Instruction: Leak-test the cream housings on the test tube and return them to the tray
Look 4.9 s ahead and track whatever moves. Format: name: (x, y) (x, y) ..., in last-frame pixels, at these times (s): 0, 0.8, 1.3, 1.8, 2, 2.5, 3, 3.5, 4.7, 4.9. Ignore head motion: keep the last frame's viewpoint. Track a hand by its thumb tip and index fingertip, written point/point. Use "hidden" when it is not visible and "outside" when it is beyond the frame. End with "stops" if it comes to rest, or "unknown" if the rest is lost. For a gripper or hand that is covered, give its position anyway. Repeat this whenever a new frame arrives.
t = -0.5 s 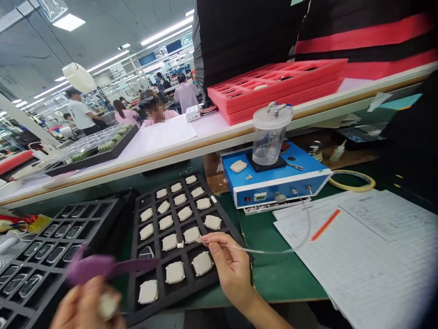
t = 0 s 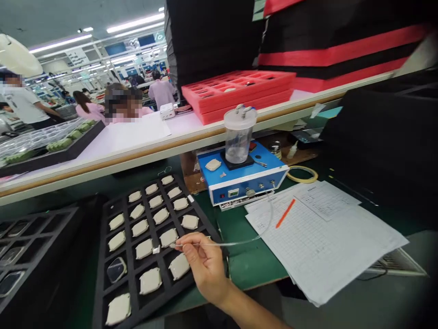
cream watch housing: hidden (131, 277) (170, 251) (175, 250) stops
thin clear test hose: (243, 242) (241, 257) (234, 252) (232, 251) (234, 250) (234, 250) (234, 249) (234, 249) (235, 245) (235, 245)
right hand: (187, 245)/(179, 246) (193, 248)/(190, 247) (192, 248)/(186, 247) (194, 247)/(187, 247) (193, 247)/(187, 245) (193, 248)/(187, 246) (193, 247)/(187, 246) (193, 247)/(187, 246) (191, 244)/(184, 243) unknown

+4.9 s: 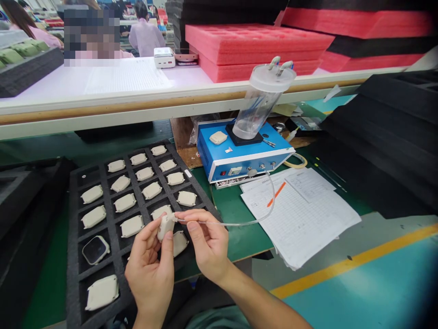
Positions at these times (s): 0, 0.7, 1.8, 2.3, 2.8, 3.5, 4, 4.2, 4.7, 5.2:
cream watch housing: (166, 227) (166, 227) (165, 231) (166, 231) (165, 227) (165, 227) (165, 228) (165, 228) (165, 227) (153, 231)
thin clear test hose: (243, 224) (244, 224) (248, 227) (249, 225) (244, 223) (243, 222) (244, 223) (244, 223) (244, 223) (256, 234)
left hand: (173, 228)/(162, 219) (173, 229)/(162, 220) (170, 236)/(163, 224) (170, 235)/(164, 223) (172, 231)/(161, 220) (172, 230)/(161, 221) (172, 231)/(161, 221) (172, 231)/(161, 221) (172, 231)/(161, 221) (146, 233)/(146, 216)

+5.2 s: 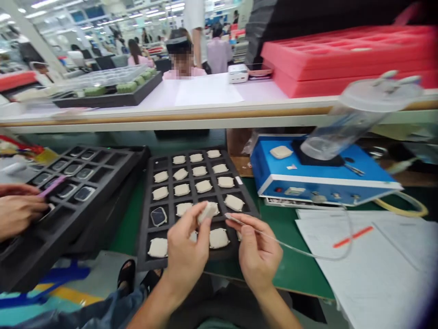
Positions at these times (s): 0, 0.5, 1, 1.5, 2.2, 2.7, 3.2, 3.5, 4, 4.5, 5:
cream watch housing: (207, 212) (158, 166) (160, 163) stops
cream watch housing: (158, 217) (158, 217) (157, 217) (168, 221) (193, 216) (200, 225) (200, 229) (195, 228) (194, 213) (203, 215) (204, 215)
thin clear test hose: (311, 256) (301, 247) (282, 240) (287, 244) (283, 238) (280, 239) (283, 238) (277, 239) (281, 227) (282, 231) (284, 231)
left hand: (201, 212)/(202, 199) (156, 162)/(162, 161) (160, 226)/(161, 214) (161, 219)/(168, 209) (196, 218)/(192, 211) (206, 228)/(202, 213) (205, 232)/(203, 209) (194, 227)/(199, 208) (201, 219)/(194, 209) (207, 224)/(202, 209) (207, 225)/(203, 209)
right hand: (242, 224)/(235, 218) (230, 222)/(228, 214) (201, 217)/(199, 215) (201, 224)/(200, 223) (209, 225)/(211, 225) (208, 227)/(209, 225) (204, 233)/(211, 219) (319, 228)/(331, 235) (231, 211)/(232, 209) (225, 218)/(220, 215) (225, 217)/(219, 215)

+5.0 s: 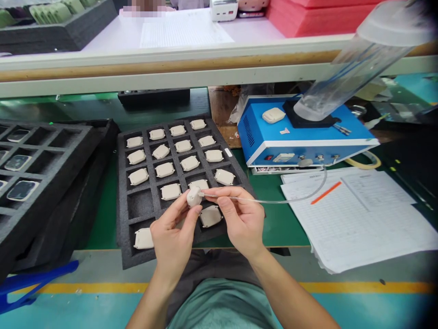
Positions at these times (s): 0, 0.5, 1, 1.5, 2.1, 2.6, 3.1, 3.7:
cream watch housing: (194, 196) (194, 197) (191, 194) (192, 193) (186, 212) (203, 206) (197, 203) (196, 206)
thin clear test hose: (282, 202) (282, 201) (274, 197) (282, 196) (271, 211) (269, 198) (264, 204) (264, 204)
left hand: (199, 206)/(192, 190) (198, 206)/(192, 190) (197, 202)/(187, 189) (196, 202)/(185, 188) (186, 214)/(187, 195) (209, 214)/(197, 195) (201, 208)/(192, 194) (198, 214)/(193, 198)
right hand: (219, 196)/(212, 194) (218, 197)/(212, 194) (219, 191)/(210, 191) (219, 190)/(209, 190) (199, 211)/(191, 214) (235, 204)/(226, 207) (290, 167)/(288, 172) (274, 178)/(276, 182)

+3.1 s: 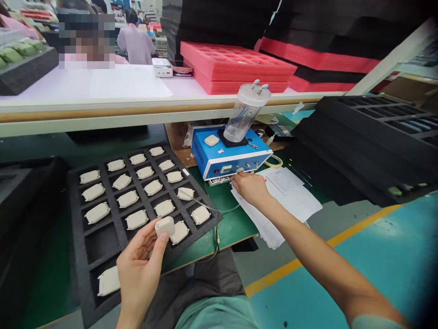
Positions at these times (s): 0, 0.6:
right hand: (234, 179)/(235, 183) (227, 190)/(230, 192)

